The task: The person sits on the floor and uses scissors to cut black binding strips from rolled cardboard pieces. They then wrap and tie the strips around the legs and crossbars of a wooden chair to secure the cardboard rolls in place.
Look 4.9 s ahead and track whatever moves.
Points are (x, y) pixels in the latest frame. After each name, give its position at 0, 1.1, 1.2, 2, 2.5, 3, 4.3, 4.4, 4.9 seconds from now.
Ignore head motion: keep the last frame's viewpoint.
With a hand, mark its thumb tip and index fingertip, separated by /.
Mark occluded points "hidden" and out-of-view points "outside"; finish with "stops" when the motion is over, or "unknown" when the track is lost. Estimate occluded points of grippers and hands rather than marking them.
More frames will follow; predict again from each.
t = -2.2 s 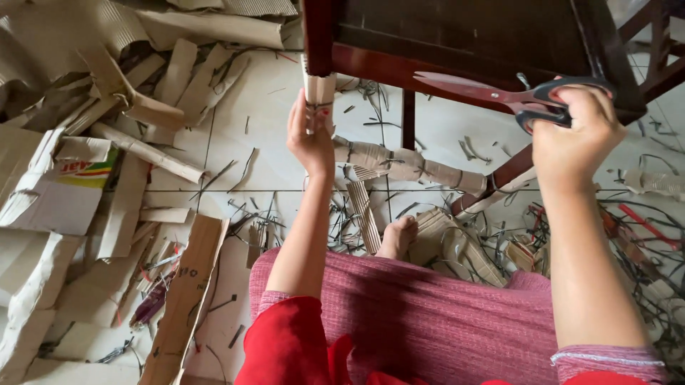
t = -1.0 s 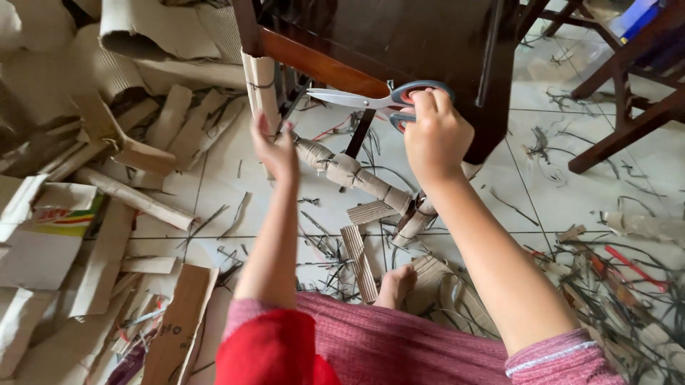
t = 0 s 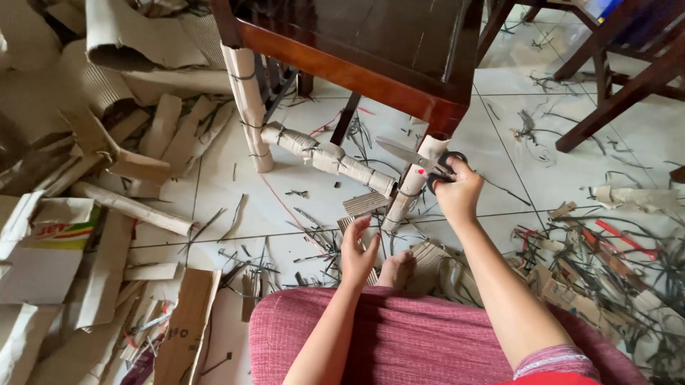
scissors with dark handles: (426, 164) (477, 98) (466, 86) (465, 101) (468, 173) (430, 171) (452, 176) (457, 187) (473, 209)
dark wooden chair with cardboard-wrapped legs: (348, 70) (317, 65) (317, 62) (334, 96) (330, 106) (310, 77) (342, 73) (351, 80) (369, 95)
left hand: (380, 236)/(369, 218) (341, 228)/(313, 215) (334, 229)/(313, 218) (295, 246)/(280, 236) (238, 272)/(223, 256) (210, 211)/(203, 201) (240, 213)/(222, 197) (243, 218)/(226, 201) (246, 234)/(239, 224)
right hand: (435, 179)/(439, 161) (459, 91)/(465, 88) (451, 77)/(455, 74) (436, 113)/(452, 118) (442, 182)/(457, 186) (414, 178)/(437, 182) (432, 182)/(449, 189) (436, 193)/(455, 197) (449, 216)/(474, 216)

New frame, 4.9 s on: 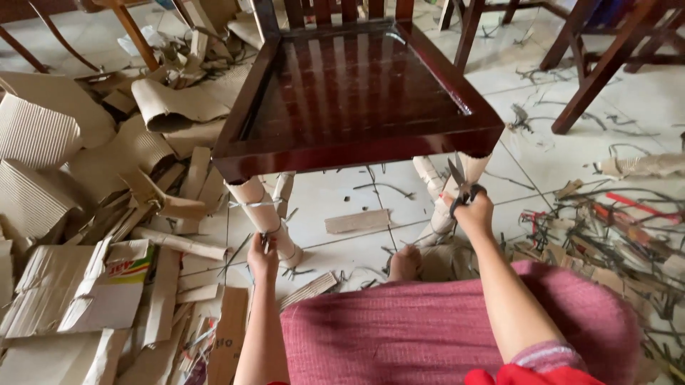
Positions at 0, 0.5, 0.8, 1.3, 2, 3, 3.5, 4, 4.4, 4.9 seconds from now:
scissors with dark handles: (462, 187) (456, 194) (456, 191) (458, 191) (449, 207) (454, 151) (447, 110) (441, 82) (438, 79) (442, 92)
dark wooden chair with cardboard-wrapped legs: (353, 107) (350, 111) (352, 113) (352, 109) (360, 122) (341, 71) (334, 41) (334, 30) (335, 36) (333, 37)
left hand: (272, 238)/(266, 231) (275, 238)/(263, 239) (277, 230)/(262, 235) (276, 226)/(267, 227) (271, 227)/(280, 233) (253, 188)/(258, 194) (247, 146)/(260, 171) (242, 113)/(254, 144) (240, 108)/(252, 139) (239, 120)/(252, 151)
right hand: (441, 196)/(466, 194) (444, 194)/(461, 203) (441, 189)/(462, 187) (440, 189)/(464, 176) (436, 207)/(450, 210) (448, 155)/(463, 159) (446, 127)/(461, 121) (444, 101)/(459, 92) (443, 99)/(456, 89) (445, 112)/(459, 101)

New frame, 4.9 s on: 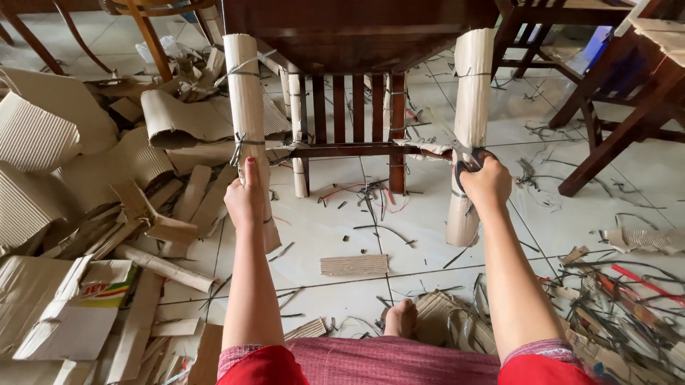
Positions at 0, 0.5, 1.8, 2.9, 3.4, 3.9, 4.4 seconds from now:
scissors with dark handles: (460, 150) (464, 168) (485, 163) (388, 330) outside outside outside
dark wooden chair with cardboard-wrapped legs: (353, 77) (353, 84) (356, 107) (353, 167) stops
left hand: (252, 157)/(260, 187) (247, 179)/(256, 209) (241, 178)/(250, 212) (383, 358)/(374, 327) outside outside outside/(220, 383)
right hand: (461, 170)/(476, 160) (471, 193)/(484, 181) (487, 193)/(502, 183) (393, 353)/(400, 361) outside outside outside

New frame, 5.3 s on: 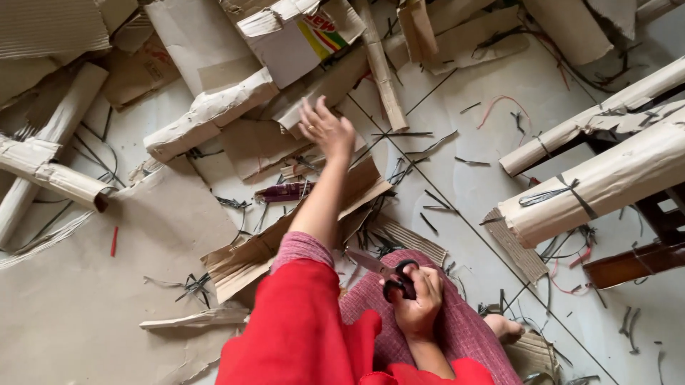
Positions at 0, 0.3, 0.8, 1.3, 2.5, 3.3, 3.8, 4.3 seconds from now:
scissors with dark handles: (387, 273) (380, 262) (376, 262) (366, 255) (534, 376) (522, 349) (515, 332) (515, 332)
crumpled rolled cardboard piece: (211, 113) (211, 113) (213, 113) (246, 133) outside (626, 308) outside outside
left hand: (338, 120)/(320, 100) (316, 121)/(286, 96) (286, 116)/(243, 93) (244, 153)/(228, 138) (584, 346)/(646, 335) (569, 275)/(612, 269) (596, 278)/(615, 247) (590, 283)/(615, 250)
right hand: (384, 283)/(405, 271) (386, 279)/(403, 267) (387, 278)/(403, 268) (384, 270)/(390, 267) outside (582, 328)/(619, 324) (643, 289)/outside outside

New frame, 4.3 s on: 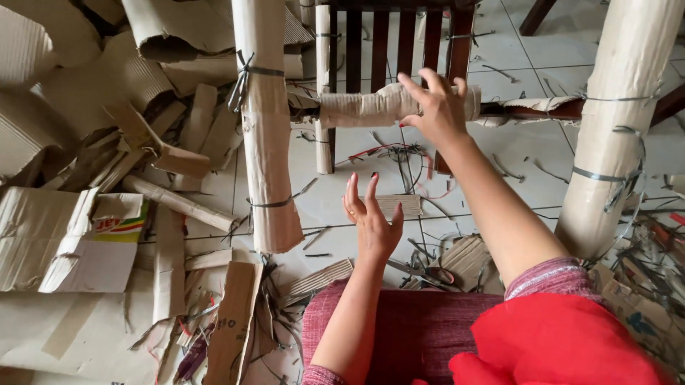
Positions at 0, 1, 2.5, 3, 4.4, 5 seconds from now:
crumpled rolled cardboard piece: (398, 106) (408, 107) (408, 108) (405, 110) (420, 119) (420, 119)
left hand: (397, 205)/(376, 179) (393, 207)/(388, 181) (395, 212)/(392, 186) (393, 213)/(396, 190) (396, 214)/(402, 198) (412, 315)/(409, 303)
right hand: (405, 120)/(403, 76) (414, 129)/(414, 91) (405, 116)/(415, 96) (405, 114)/(406, 100) (429, 226)/(433, 215) (441, 270)/(440, 267)

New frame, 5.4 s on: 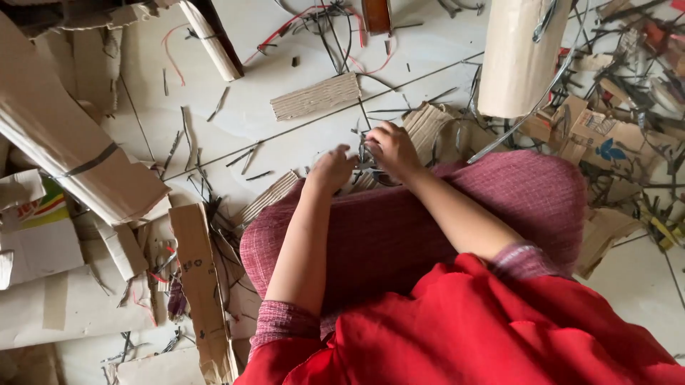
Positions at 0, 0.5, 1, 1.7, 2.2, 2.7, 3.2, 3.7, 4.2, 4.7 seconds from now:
black binding strip: (362, 144) (329, 109) (313, 62) outside (337, 2) outside outside outside outside outside
left hand: (359, 155)/(349, 147) (324, 93)/(341, 85) (328, 80)/(337, 85) (330, 39)/(333, 21) (336, 44)/(335, 24) (389, 9)/outside (379, 2)/(388, 1) outside outside outside
right hand: (367, 142)/(367, 140) (349, 148)/(351, 138) (312, 69)/(322, 60) outside outside outside outside outside outside outside

